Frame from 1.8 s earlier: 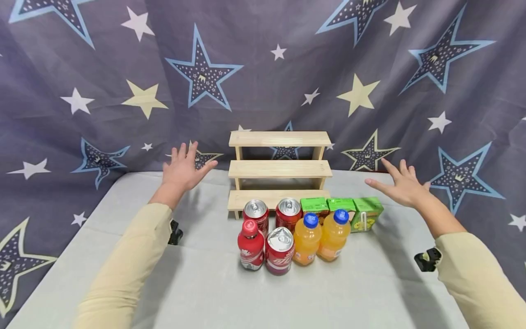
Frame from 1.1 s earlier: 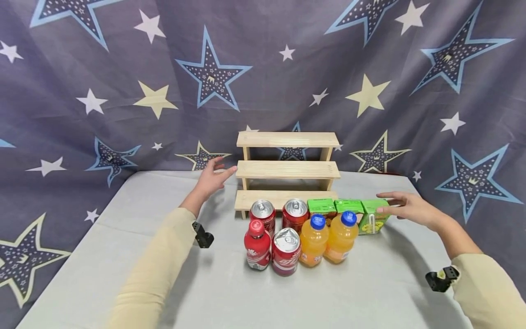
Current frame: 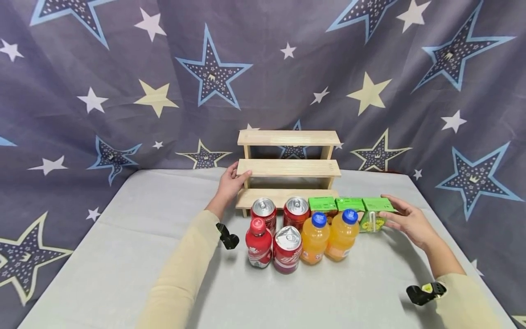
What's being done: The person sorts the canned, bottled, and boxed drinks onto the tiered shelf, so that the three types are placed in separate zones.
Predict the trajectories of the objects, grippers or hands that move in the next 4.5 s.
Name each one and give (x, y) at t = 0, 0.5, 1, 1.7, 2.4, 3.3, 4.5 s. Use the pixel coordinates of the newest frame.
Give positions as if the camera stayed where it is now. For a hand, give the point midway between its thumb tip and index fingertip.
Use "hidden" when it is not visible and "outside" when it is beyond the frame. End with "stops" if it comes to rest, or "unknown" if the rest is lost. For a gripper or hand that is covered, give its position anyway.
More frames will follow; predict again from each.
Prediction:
green chrysanthemum tea carton with yellow flowers: (375, 214) (383, 207) (389, 190) (373, 164) (340, 142) (300, 129) (275, 124)
right hand: (375, 203) (388, 197) (393, 179) (378, 150) (344, 126) (300, 112) (274, 109)

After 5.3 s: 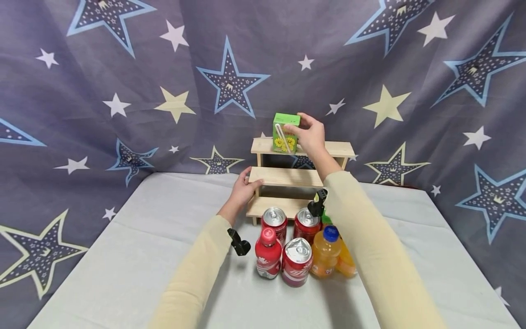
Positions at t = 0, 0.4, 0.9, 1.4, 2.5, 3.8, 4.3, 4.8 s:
right hand: (285, 118) (287, 117) (284, 116) (285, 115) (334, 145) (367, 218) stops

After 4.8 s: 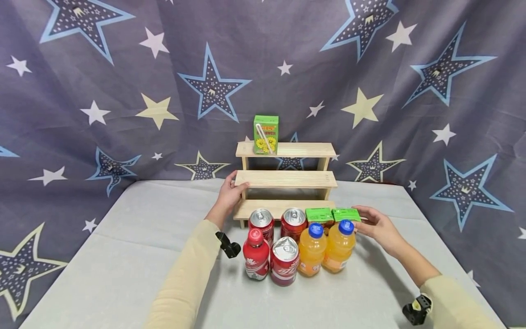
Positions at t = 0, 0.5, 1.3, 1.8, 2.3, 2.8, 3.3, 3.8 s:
green juice carton with red fruit picture: (346, 217) (346, 217) (357, 212) (358, 196) (349, 176) (331, 162) (315, 150) (308, 141)
right hand: (346, 215) (345, 214) (359, 201) (364, 183) (354, 162) (336, 146) (318, 134) (311, 125)

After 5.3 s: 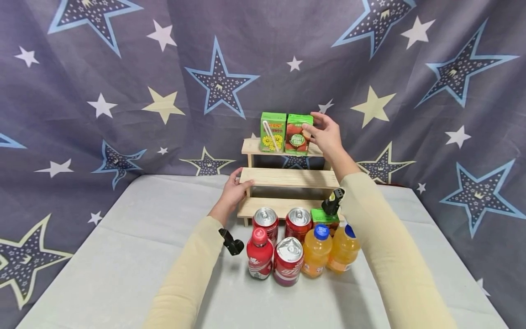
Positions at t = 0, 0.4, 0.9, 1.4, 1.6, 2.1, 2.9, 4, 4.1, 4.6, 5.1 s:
right hand: (302, 118) (301, 117) (301, 117) (305, 121) (307, 126) (317, 143) (331, 172) (324, 210) (324, 211) (322, 216) (322, 217)

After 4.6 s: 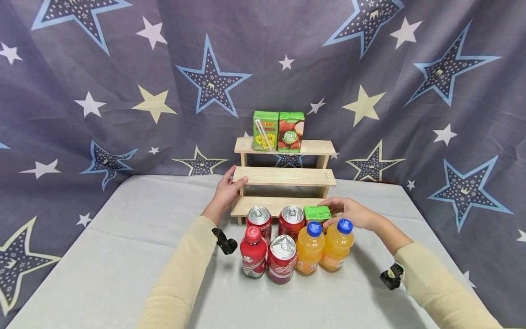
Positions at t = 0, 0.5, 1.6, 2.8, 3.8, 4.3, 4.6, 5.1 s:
green juice carton with pineapple picture: (317, 216) (318, 216) (334, 214) (358, 188) (348, 156) (339, 147) (335, 142) (327, 137)
right hand: (315, 214) (315, 214) (337, 208) (364, 174) (354, 142) (344, 132) (340, 127) (331, 121)

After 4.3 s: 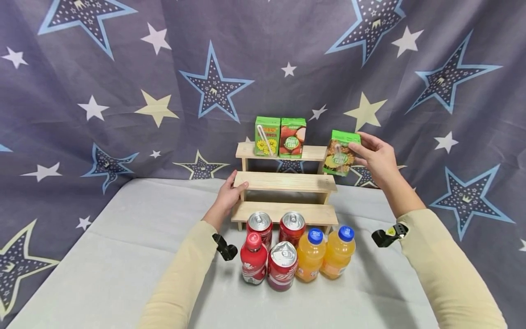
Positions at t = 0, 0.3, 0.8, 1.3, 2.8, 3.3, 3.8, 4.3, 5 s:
green juice carton with pineapple picture: (341, 153) (336, 148) (329, 142) (322, 140) stops
right hand: (346, 138) (342, 133) (333, 127) (325, 125) (320, 123) (320, 122) (324, 126) (336, 138) (333, 164)

